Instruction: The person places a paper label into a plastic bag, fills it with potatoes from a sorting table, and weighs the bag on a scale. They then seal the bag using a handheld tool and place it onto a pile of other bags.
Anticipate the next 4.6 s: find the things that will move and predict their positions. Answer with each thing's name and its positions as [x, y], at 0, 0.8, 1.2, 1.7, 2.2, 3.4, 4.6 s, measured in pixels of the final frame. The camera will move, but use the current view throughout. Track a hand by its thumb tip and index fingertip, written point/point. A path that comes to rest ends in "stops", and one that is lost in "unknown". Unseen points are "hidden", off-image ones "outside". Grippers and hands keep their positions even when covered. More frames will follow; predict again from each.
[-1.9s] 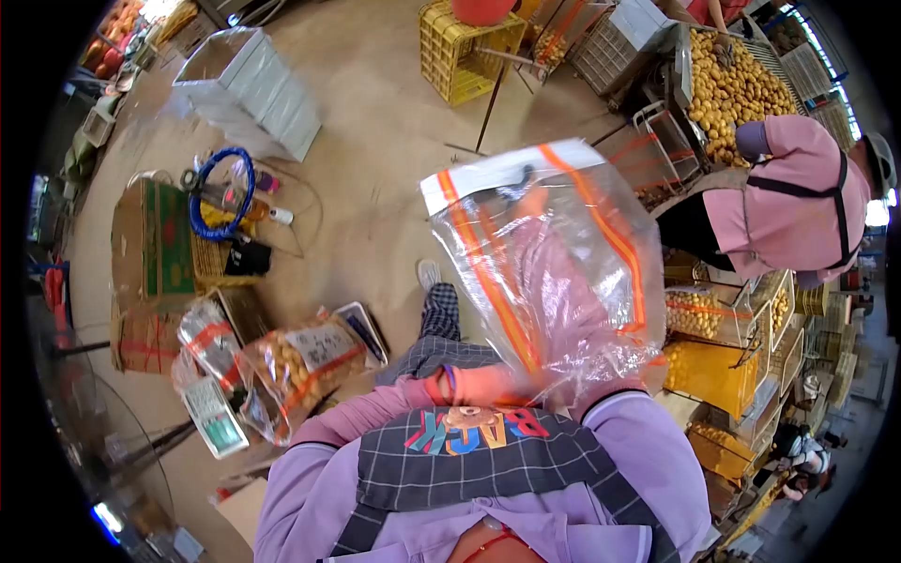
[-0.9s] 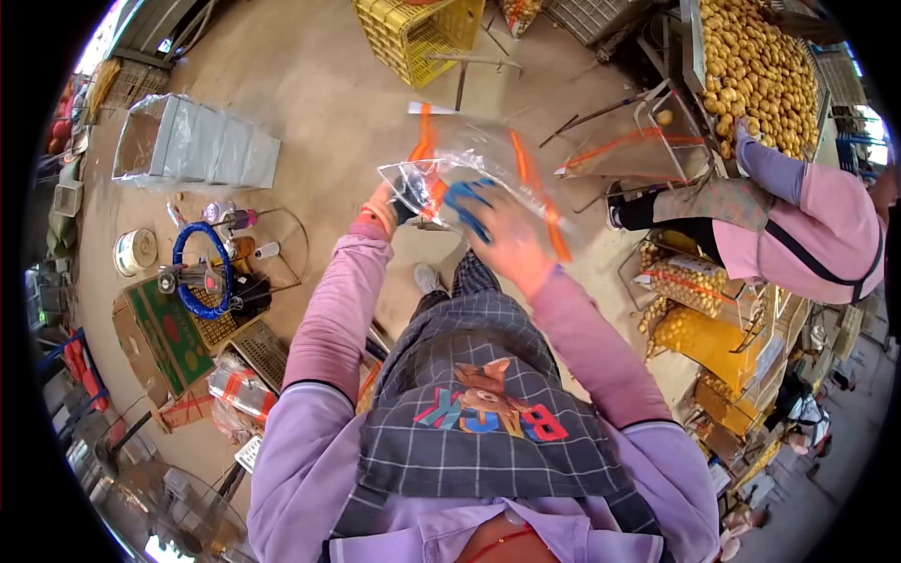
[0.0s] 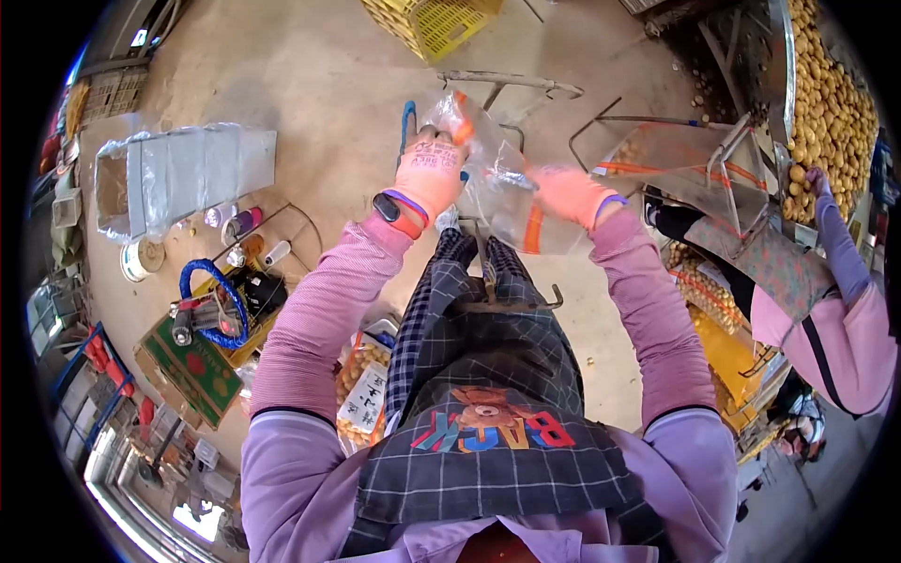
clear plastic bag with orange stripes: [500, 180] [507, 178] [505, 120] [499, 128] [493, 134] [486, 195] [433, 246]
metal bag-holder stand: [481, 197] [481, 197] [481, 197] [481, 197] [481, 197] [481, 197] [458, 204]
left hand: [469, 181]/[470, 139] [450, 147]/[450, 142] [433, 85]/[437, 80] [437, 88]/[441, 94] [434, 104]/[437, 110] [409, 313]/[401, 301] [325, 272]/[342, 254]
right hand: [536, 191]/[531, 182] [551, 167]/[540, 152] [569, 101]/[566, 101] [572, 108]/[571, 117] [555, 130]/[561, 137] [477, 203]/[479, 192] [399, 284]/[385, 286]

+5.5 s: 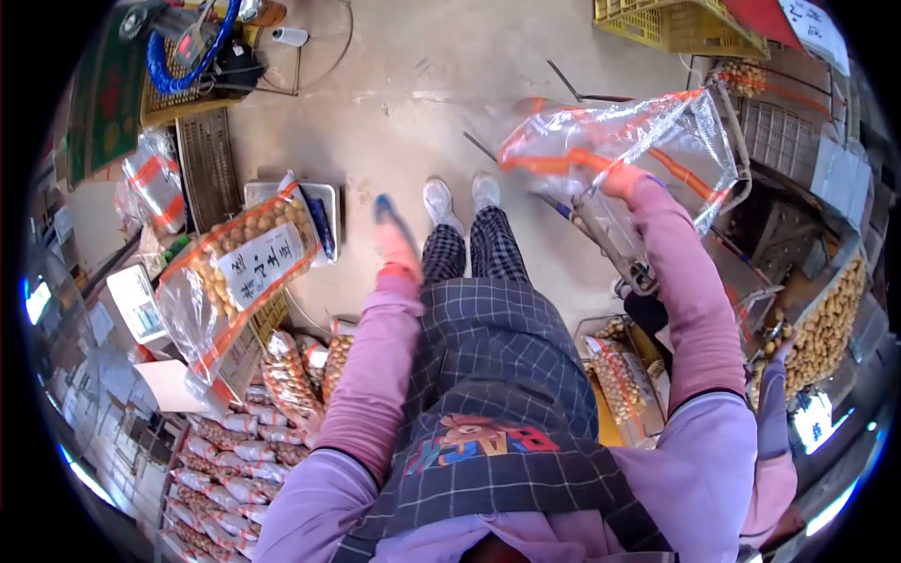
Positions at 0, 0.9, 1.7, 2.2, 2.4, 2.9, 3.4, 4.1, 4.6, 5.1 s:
clear plastic bag with orange stripes: [619, 144] hidden [606, 120] stops
handful of potatoes: hidden [196, 333] [215, 316] [175, 347] [292, 371] [710, 252] hidden hidden hidden hidden
left hand: [385, 203]/[389, 197] [185, 350]/[189, 329] [195, 324]/[199, 310] [154, 375]/[156, 341] [229, 398]/[250, 347] [710, 242]/[716, 241] [238, 376]/[250, 351] [202, 322]/[210, 294] [207, 310]/[211, 292] [214, 314]/[218, 296]
right hand: [595, 176]/[593, 170] [160, 349]/[165, 342] [198, 321]/[197, 305] [164, 367]/[148, 352] [271, 395]/[257, 371] [743, 236]/[747, 212] [428, 316]/[423, 295] [193, 307]/[190, 286] [185, 279]/[186, 271] [207, 295]/[201, 282]

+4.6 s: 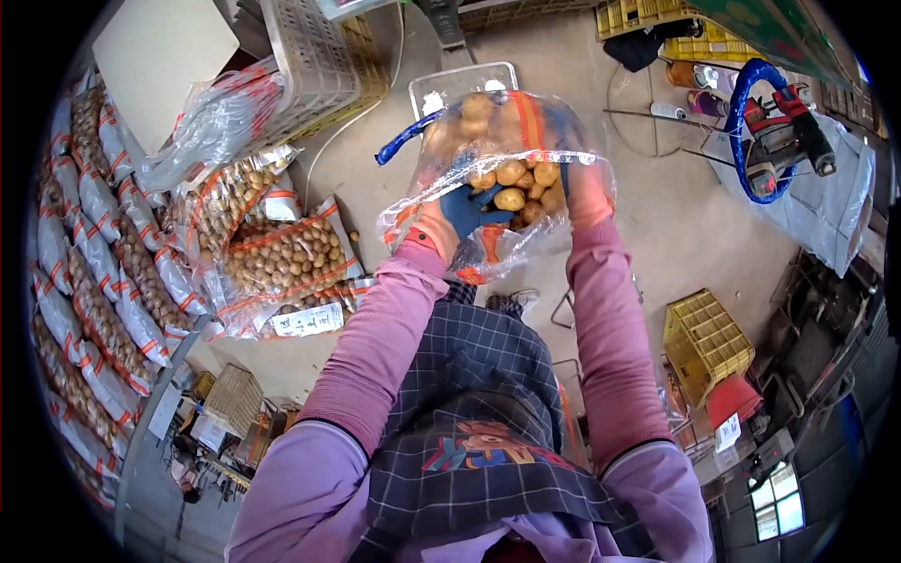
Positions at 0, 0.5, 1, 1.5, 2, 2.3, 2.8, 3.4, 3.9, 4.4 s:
handful of potatoes: [514, 186] [479, 197] [449, 186] [610, 309] [637, 384] [611, 360] stops
left hand: [457, 154]/[491, 158] [454, 172]/[492, 178] [488, 210]/[498, 199] [674, 425]/[673, 407] [661, 473]/[664, 458] [651, 417]/[651, 406] [600, 369]/[601, 332] [471, 204]/[471, 175] [479, 176]/[493, 172] [472, 161]/[498, 164]
right hand: [548, 138]/[544, 121] [496, 161]/[511, 139] [519, 207]/[543, 189] [692, 428]/[701, 412] [661, 465]/[661, 460] [633, 470]/[634, 465] [623, 404]/[624, 381] [513, 213]/[512, 207] [493, 122]/[517, 91] [511, 137]/[521, 117]

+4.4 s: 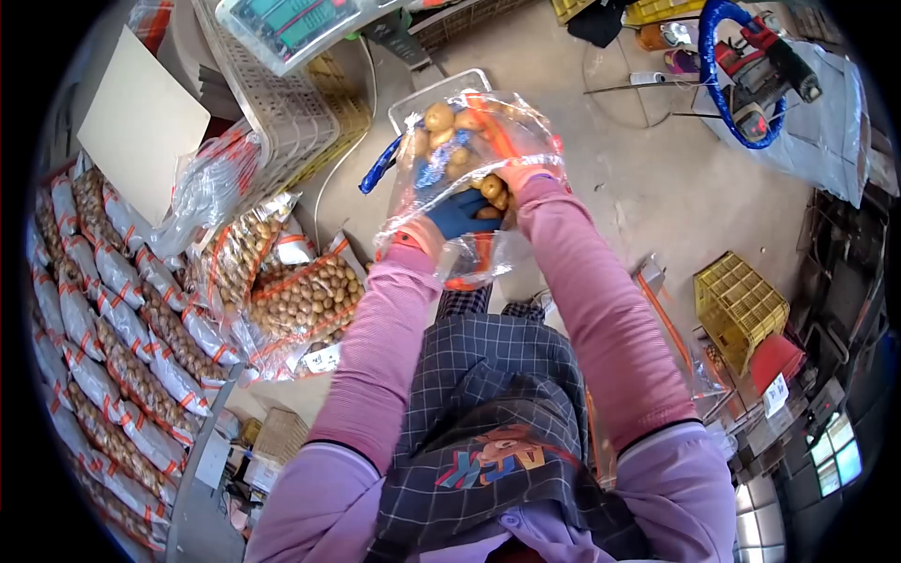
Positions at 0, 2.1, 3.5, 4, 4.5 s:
clear plastic bag with orange stripes: [673, 331] [660, 348] [510, 429] [513, 423] hidden
metal bag-holder stand: hidden [673, 414] [515, 482] [513, 486] [546, 483]
left hand: [448, 174]/[473, 171] [636, 363]/[631, 352] [625, 484]/[617, 482] [618, 508]/[608, 507] [469, 389]/[488, 373]
right hand: [473, 142]/[481, 120] [650, 432]/[645, 428] [494, 481]/[492, 476] [495, 481]/[487, 477] [539, 469]/[536, 466]

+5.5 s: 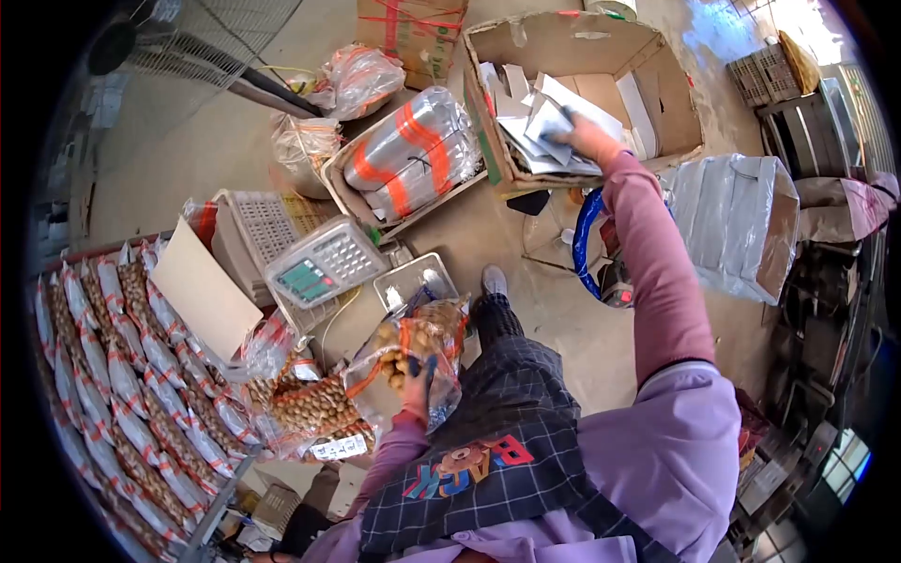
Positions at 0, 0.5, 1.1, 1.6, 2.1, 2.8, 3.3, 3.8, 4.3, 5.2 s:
labeled clear bag of potatoes: [411, 359] [401, 357] [392, 372] [413, 368] [420, 359] [395, 370] [414, 354] [404, 357] [397, 361] [429, 342]
small paper label: [555, 124] [545, 153] [401, 377] [429, 348] hidden hidden hidden hidden hidden hidden
red and black handheld bag stitcher: [608, 260] [608, 260] [608, 260] [637, 242] [640, 253] [463, 327] [443, 325] [401, 378] [363, 412] [609, 298]
left hand: [429, 361]/[425, 352] [362, 402]/[326, 407] [341, 419]/[343, 416] [413, 373]/[392, 341] [452, 368]/[419, 333] [444, 365]/[440, 353] [354, 418]/[354, 405] [368, 433]/[364, 419] [350, 439]/[342, 429] [376, 387]/[380, 384]
right hand: [546, 134]/[566, 109] [552, 162]/[536, 137] [420, 359]/[426, 348] [629, 285]/[644, 281] [645, 262]/[647, 254] [465, 353]/[467, 334] [436, 357]/[438, 341] [391, 407]/[392, 390] [365, 438]/[362, 425] [625, 307]/[637, 287]

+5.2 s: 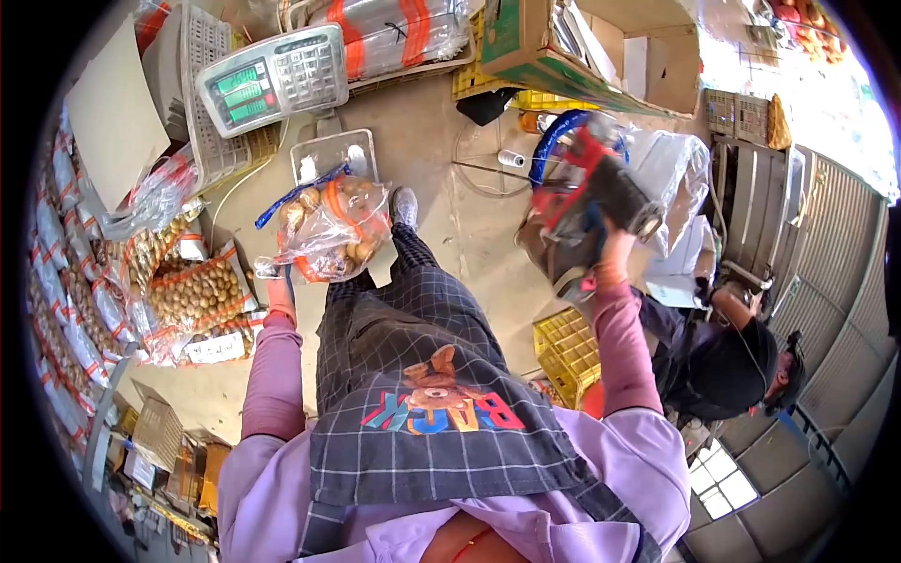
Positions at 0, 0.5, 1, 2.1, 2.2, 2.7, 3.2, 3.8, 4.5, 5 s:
labeled clear bag of potatoes: [334, 228] [323, 243] [373, 209] [162, 370] [162, 370] [162, 370] [162, 370] [162, 370] [162, 370] hidden
red and black handheld bag stitcher: [588, 197] [591, 171] [576, 175] stops
large white paper sheet: [109, 140] [109, 140] [109, 140] [109, 140] [109, 140] [109, 140] [103, 114] [62, 306] [56, 274] [175, 109]
left hand: [281, 257]/[284, 255] [275, 264]/[275, 255] [286, 305]/[289, 300] [183, 482]/[181, 477] [216, 458]/[218, 449] [243, 406]/[246, 400] [94, 337]/[98, 324] [75, 332]/[76, 323] [84, 338]/[67, 324] [132, 172]/[132, 169]
right hand: [602, 211]/[618, 195] [598, 184]/[595, 189] [341, 246]/[336, 233] [138, 433]/[142, 435] [137, 436]/[140, 437] [90, 310]/[89, 301] [92, 199]/[103, 170] [61, 344]/[52, 323] [65, 330]/[65, 309] [139, 166]/[149, 136]

